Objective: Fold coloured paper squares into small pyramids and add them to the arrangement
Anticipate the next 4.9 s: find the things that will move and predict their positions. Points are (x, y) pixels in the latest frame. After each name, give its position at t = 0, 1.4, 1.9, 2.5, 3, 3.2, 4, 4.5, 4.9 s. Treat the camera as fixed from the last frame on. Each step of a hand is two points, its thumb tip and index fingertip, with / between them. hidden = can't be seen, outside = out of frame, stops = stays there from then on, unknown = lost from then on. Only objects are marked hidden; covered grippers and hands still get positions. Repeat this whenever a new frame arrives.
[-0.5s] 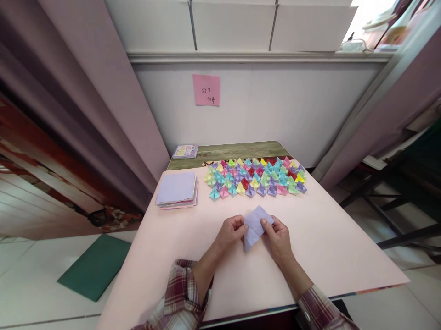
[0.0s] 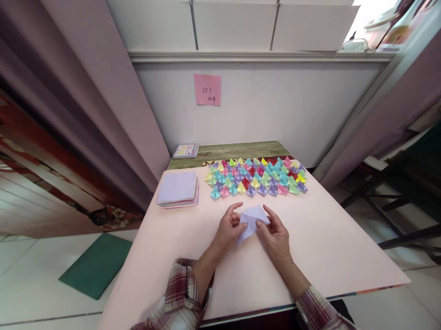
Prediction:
lavender origami paper: (252, 221) (251, 235) (257, 227) (255, 227) (256, 228) (256, 227) (255, 232) (253, 229) (256, 224)
left hand: (249, 224)/(243, 206) (251, 228)/(249, 226) (250, 222)/(247, 223) (250, 221)/(251, 225) (251, 222)/(251, 225) (250, 221)/(251, 225) (248, 218)/(252, 225) (247, 220)/(244, 218) (253, 226)/(248, 217)
right hand: (260, 222)/(265, 207) (260, 223)/(260, 222) (256, 225)/(258, 228) unknown

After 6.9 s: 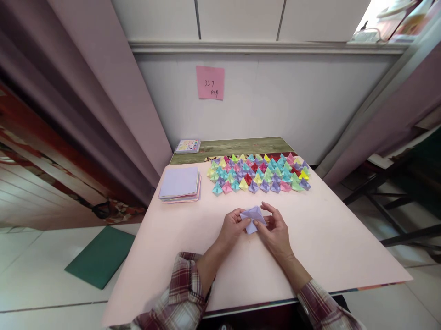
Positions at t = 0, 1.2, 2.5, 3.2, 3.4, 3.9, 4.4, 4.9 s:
right hand: (257, 221)/(263, 205) (260, 223)/(252, 220) (257, 220)/(255, 221) (260, 222)/(258, 228) (258, 223)/(257, 227) (255, 223)/(254, 223) (255, 223)/(256, 225) (258, 225)/(258, 227)

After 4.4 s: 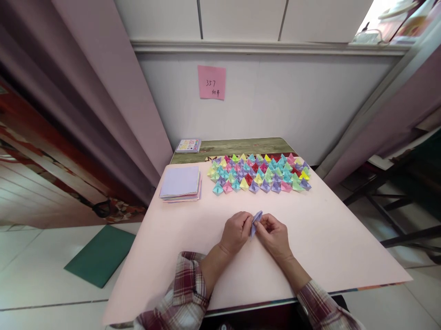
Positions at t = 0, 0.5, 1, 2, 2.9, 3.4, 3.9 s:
left hand: (251, 220)/(256, 222) (248, 222)/(255, 218) (251, 219)/(256, 213) (255, 219)/(251, 220) (252, 216)/(251, 218) (253, 216)/(250, 218) (256, 223)/(257, 216)
right hand: (255, 223)/(257, 225) (258, 225)/(258, 227) (263, 223)/(259, 218) (259, 220)/(258, 220) (259, 220)/(256, 220) (259, 219)/(258, 220) (258, 219)/(254, 216)

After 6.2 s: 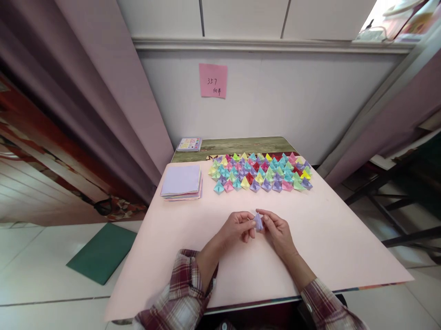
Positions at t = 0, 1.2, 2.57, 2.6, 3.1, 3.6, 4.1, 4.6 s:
left hand: (257, 222)/(258, 226) (253, 221)/(252, 215) (255, 219)/(252, 223) (255, 219)/(252, 223) (244, 206)/(245, 210) (249, 218)/(254, 214) (245, 216)/(250, 216) (244, 220)/(247, 220)
right hand: (265, 217)/(257, 213) (262, 222)/(255, 223) (257, 222)/(257, 228) (257, 222)/(257, 228) (269, 214)/(264, 209) (258, 218)/(257, 213) (261, 218)/(258, 218) (263, 222)/(257, 221)

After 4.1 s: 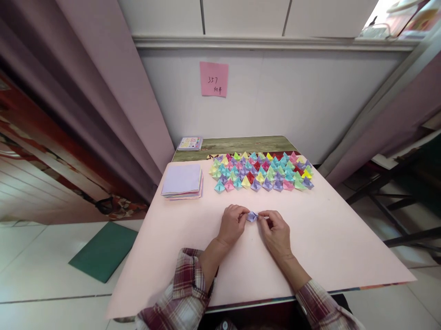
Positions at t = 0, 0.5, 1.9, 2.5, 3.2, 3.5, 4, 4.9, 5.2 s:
lavender origami paper: (252, 216) (253, 218) (249, 217) (249, 218) (321, 187) (318, 178) stops
left hand: (246, 215)/(251, 215) (245, 219)/(248, 219) (244, 220)/(250, 220) (243, 218)/(249, 219) (239, 212)/(241, 205) (238, 210)/(240, 203) (239, 208)/(241, 201) (198, 196)/(191, 185) (197, 197)/(191, 193)
right hand: (262, 217)/(259, 217) (264, 221)/(258, 220) (252, 217)/(253, 224) (252, 217)/(252, 221) (323, 188)/(323, 190) (320, 179)/(321, 181) (332, 184)/(327, 192) (287, 218)/(287, 222) (287, 218)/(287, 222)

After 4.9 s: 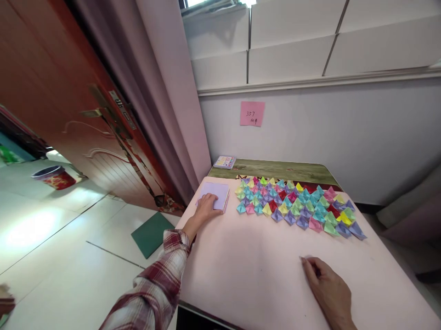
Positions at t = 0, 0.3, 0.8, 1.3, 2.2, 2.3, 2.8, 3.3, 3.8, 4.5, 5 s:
lavender origami paper: (214, 194) (213, 195) (213, 191) (266, 238) (262, 248) (262, 247) (265, 252) (276, 236) (263, 229) (263, 230) (267, 234)
left hand: (222, 211)/(219, 200) (221, 211)/(218, 207) (216, 205)/(219, 206) (257, 253)/(263, 254) (252, 253)/(260, 239) (252, 251)/(259, 237) (263, 249)/(258, 225) (253, 221)/(259, 222) (268, 232)/(266, 228) (267, 235)/(271, 236) (276, 248)/(276, 246)
right hand: (304, 260)/(305, 264) (304, 260)/(306, 265) (305, 261)/(306, 265) (306, 265)/(306, 247) (272, 263)/(268, 239) (272, 262)/(268, 239) (286, 250)/(295, 236) (283, 241)/(282, 237) (282, 245)/(285, 228) (277, 246)/(276, 244) (279, 245)/(281, 238)

